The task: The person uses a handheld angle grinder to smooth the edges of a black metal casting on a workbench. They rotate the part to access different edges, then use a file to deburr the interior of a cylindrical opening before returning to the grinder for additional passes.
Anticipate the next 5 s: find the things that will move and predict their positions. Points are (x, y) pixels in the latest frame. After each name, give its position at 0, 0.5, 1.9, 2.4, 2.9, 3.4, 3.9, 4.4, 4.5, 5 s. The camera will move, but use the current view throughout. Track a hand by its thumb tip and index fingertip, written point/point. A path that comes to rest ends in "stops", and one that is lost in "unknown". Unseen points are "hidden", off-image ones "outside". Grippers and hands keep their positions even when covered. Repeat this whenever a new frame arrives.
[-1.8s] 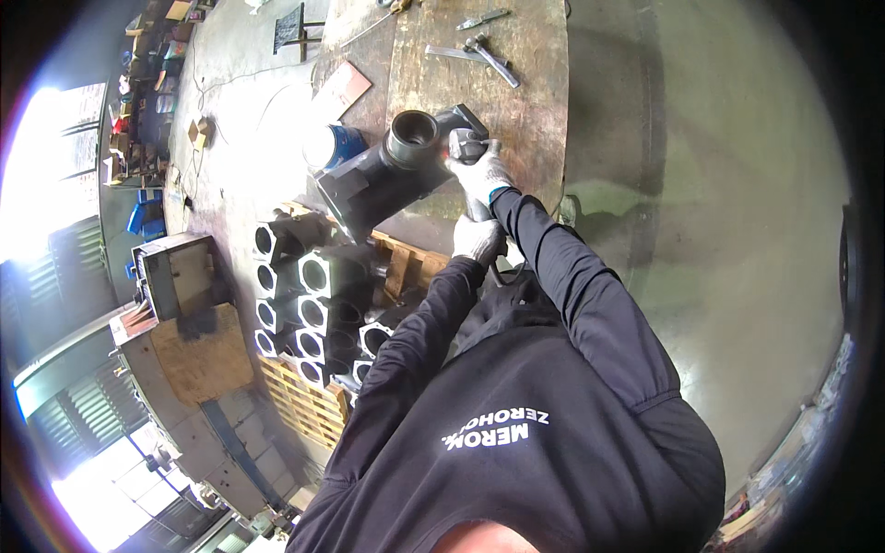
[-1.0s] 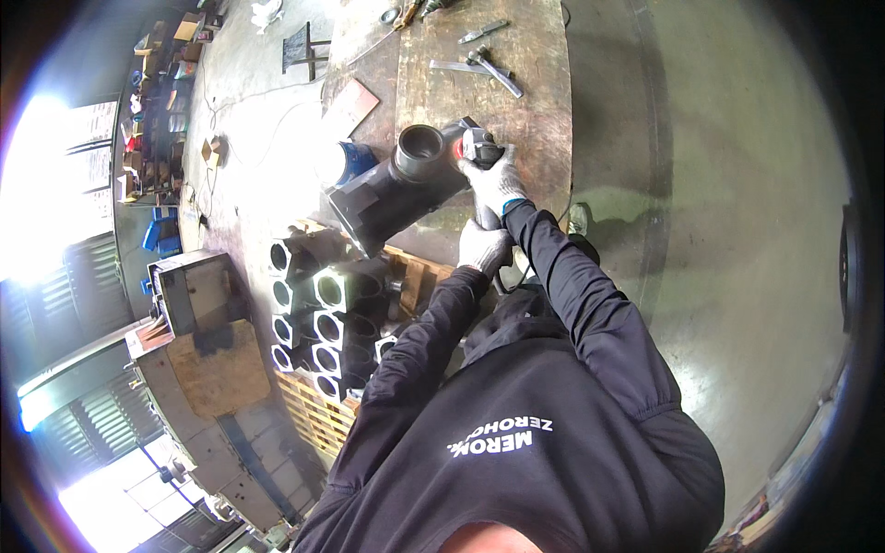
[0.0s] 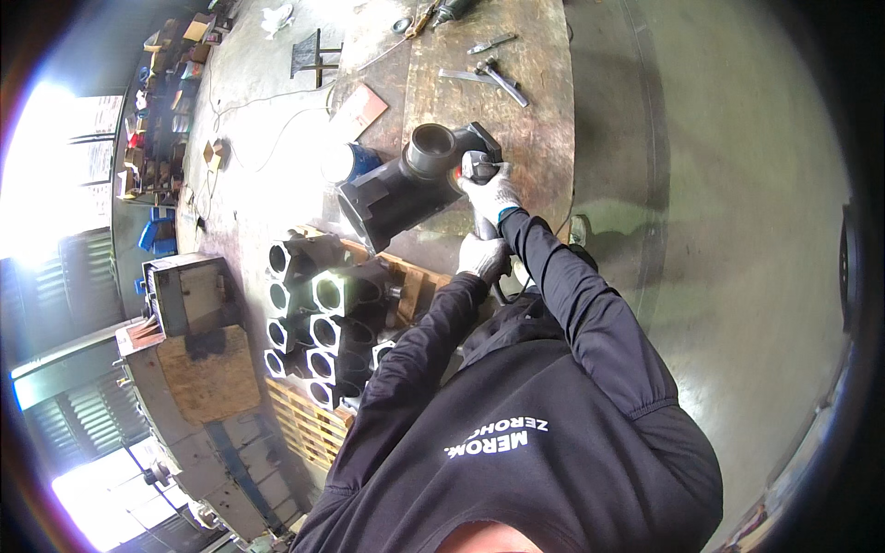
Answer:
angle grinder: (480, 176) (483, 171) (479, 177) (487, 170) (481, 176) (468, 188) (464, 188) (455, 188) (452, 185) (474, 162)
left hand: (508, 242)/(502, 243) (509, 239)/(502, 239) (508, 250)/(499, 249) (514, 246)/(500, 242) (511, 252)/(499, 250) (500, 258)/(490, 255) (501, 260)/(487, 255) (494, 258)/(478, 255) (493, 256)/(477, 253) (511, 240)/(494, 235)
right hand: (458, 178)/(496, 166) (459, 178)/(503, 162) (457, 184)/(494, 167) (465, 177)/(507, 159) (458, 187)/(496, 165) (447, 198)/(483, 176) (443, 200)/(479, 176) (435, 203)/(470, 177) (431, 201)/(467, 174) (450, 179)/(486, 152)

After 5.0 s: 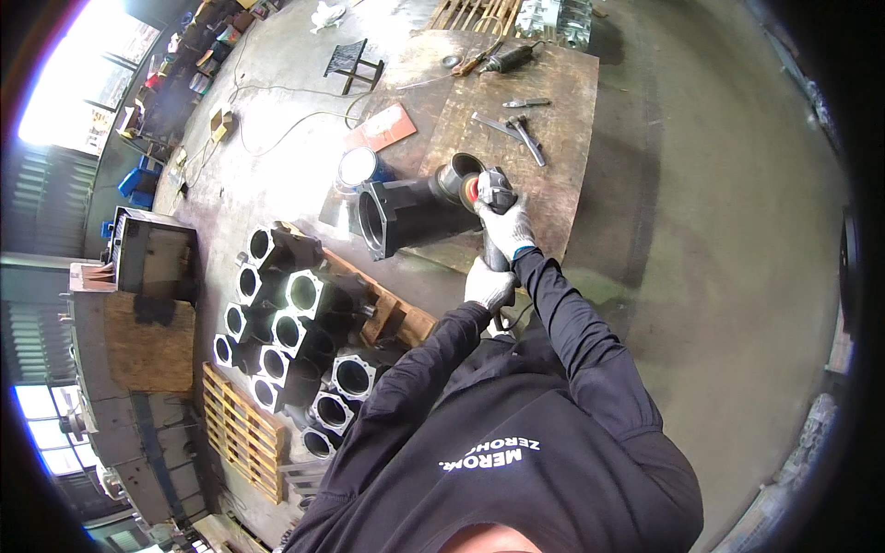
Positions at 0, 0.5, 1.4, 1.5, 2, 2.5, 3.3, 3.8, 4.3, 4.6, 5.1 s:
angle grinder: (498, 199) (502, 195) (485, 204) (488, 202) (481, 209) (504, 196) (494, 202) (488, 199) (518, 211) (506, 215) (496, 205)
left hand: (515, 276)/(497, 269) (530, 266)/(508, 263) (539, 255)/(504, 263) (538, 256)/(504, 262) (531, 264)/(494, 269) (542, 255)/(513, 258) (547, 258)/(521, 246) (538, 258)/(520, 249) (556, 266)/(532, 268) (541, 271)/(523, 270) (529, 260)/(516, 253)
right hand: (474, 207)/(509, 194) (482, 203)/(513, 188) (473, 211)/(493, 188) (476, 210)/(497, 189) (468, 220)/(493, 193) (492, 200)/(514, 186) (492, 207)/(504, 180) (486, 209)/(501, 181) (509, 217)/(529, 197) (497, 224)/(516, 207) (486, 212)/(507, 197)

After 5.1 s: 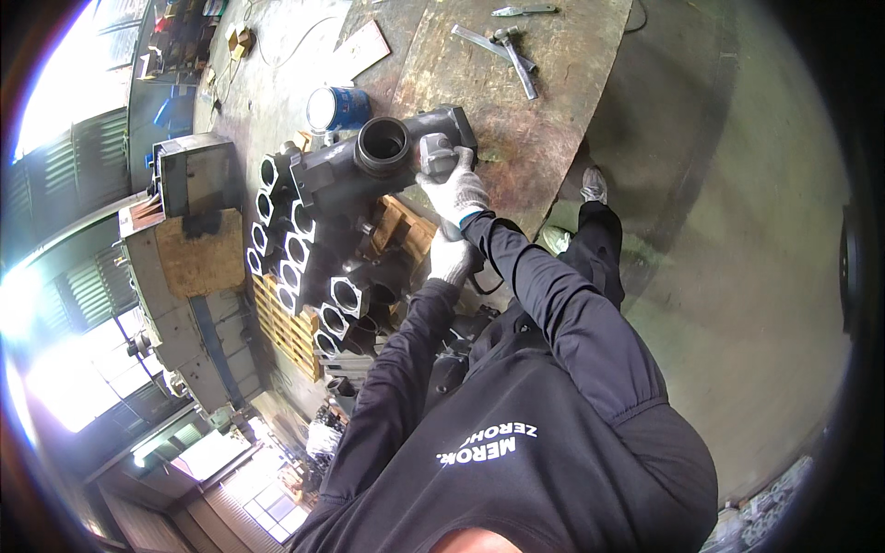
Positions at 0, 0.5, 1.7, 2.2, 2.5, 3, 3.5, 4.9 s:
angle grinder: (440, 165) (440, 165) (443, 151) (444, 147) (446, 148) (440, 141) (436, 141) (437, 132)
left hand: (472, 234)/(464, 220) (471, 237)/(461, 221) (470, 228)/(465, 210) (474, 228)/(463, 208) (476, 228)/(467, 209) (474, 225)/(466, 206) (473, 218)/(466, 204) (494, 205)/(474, 184)
right hand: (420, 179)/(460, 151) (419, 178)/(460, 152) (425, 165)/(466, 138) (423, 164)/(464, 135) (425, 161)/(465, 134) (423, 156)/(461, 128) (422, 158)/(457, 130) (424, 146)/(458, 112)

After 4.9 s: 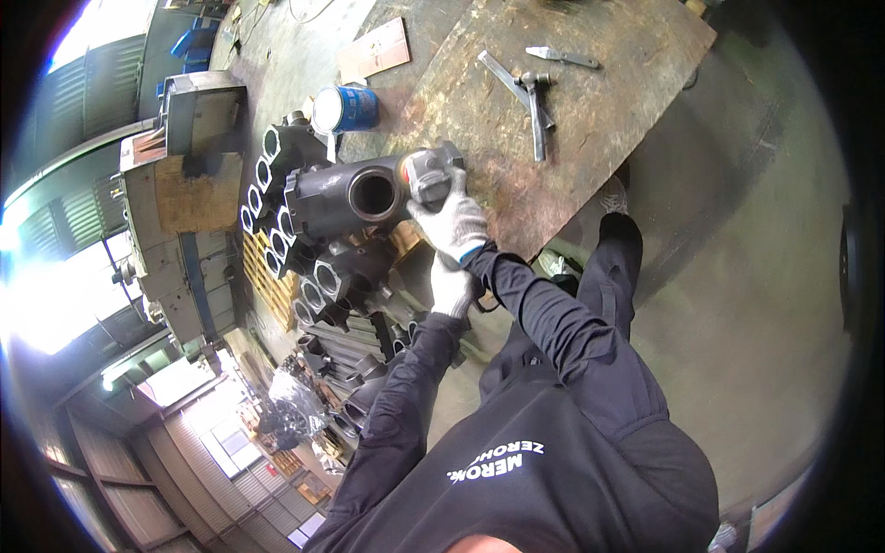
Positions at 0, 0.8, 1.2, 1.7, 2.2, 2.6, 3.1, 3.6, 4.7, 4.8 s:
angle grinder: (430, 185) (426, 194) (427, 184) (426, 185) (426, 183) (428, 182) (425, 181) (422, 179) (416, 174) (415, 174)
left hand: (467, 268)/(455, 240) (476, 267)/(460, 242) (486, 248)/(464, 226) (483, 245)/(464, 222) (494, 236)/(469, 224) (497, 235)/(470, 221) (494, 224)/(473, 219) (497, 226)/(472, 217) (487, 204)/(470, 201) (490, 204)/(471, 201)
right hand: (413, 205)/(456, 169) (415, 206)/(445, 172) (412, 205)/(448, 161) (413, 202)/(442, 161) (414, 200)/(441, 157) (415, 196)/(441, 157) (414, 195)/(438, 155) (410, 191)/(434, 156) (405, 187)/(423, 147) (405, 187)/(423, 146)

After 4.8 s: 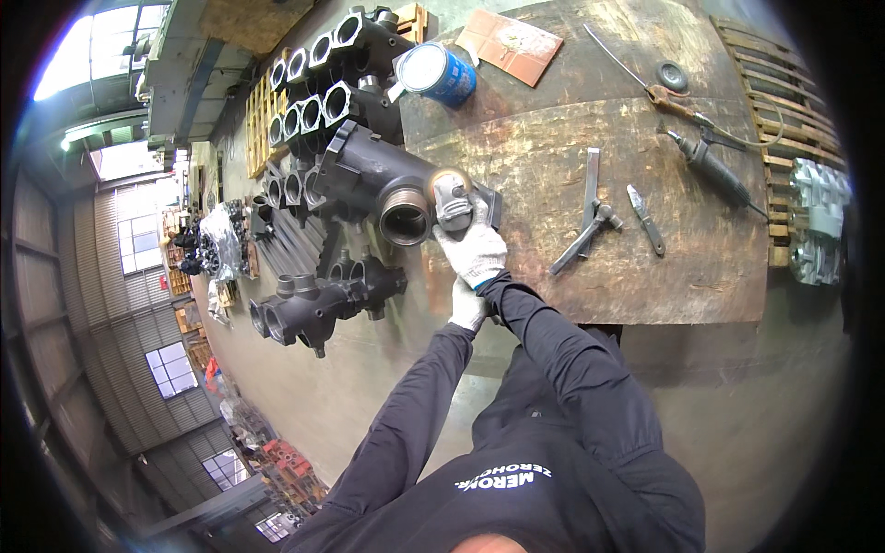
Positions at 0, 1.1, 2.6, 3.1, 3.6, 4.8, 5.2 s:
angle grinder: (454, 210) (454, 208) (455, 205) (453, 200) (456, 203) (447, 195) (444, 190)
left hand: (489, 278)/(478, 258) (500, 277)/(487, 260) (511, 276)/(498, 255) (510, 266)/(496, 250) (513, 269)/(500, 250) (492, 253)/(495, 235) (504, 247)/(494, 232)
right hand: (437, 229)/(478, 197) (438, 227)/(476, 191) (439, 230)/(474, 190) (437, 223)/(469, 182) (437, 229)/(471, 183) (431, 219)/(460, 174) (426, 215)/(453, 175)

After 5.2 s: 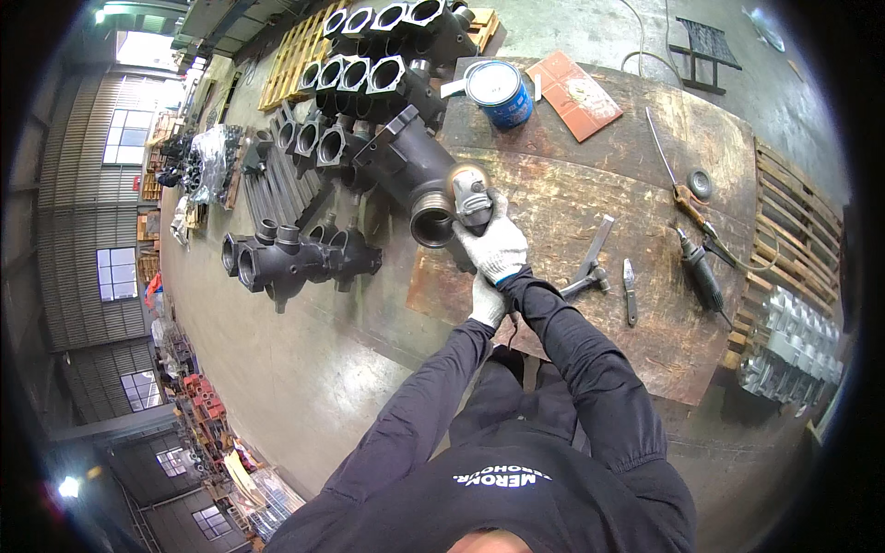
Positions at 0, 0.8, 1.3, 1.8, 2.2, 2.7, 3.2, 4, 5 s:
angle grinder: (473, 205) (472, 200) (473, 208) (472, 195) (479, 203) (474, 199) (470, 197) (464, 188) (462, 191)
left hand: (503, 272)/(498, 255) (496, 262)/(497, 247) (512, 275)/(511, 257) (509, 254)/(508, 238) (502, 261)/(518, 245) (512, 256)/(520, 238) (513, 250)/(522, 233) (516, 239)/(514, 225) (509, 242)/(514, 225)
right hand: (457, 225)/(491, 197) (456, 221)/(487, 195) (455, 231)/(490, 191) (453, 216)/(485, 183) (456, 228)/(489, 187) (456, 224)/(486, 182) (453, 222)/(478, 175) (449, 215)/(472, 171) (446, 219)/(469, 172)

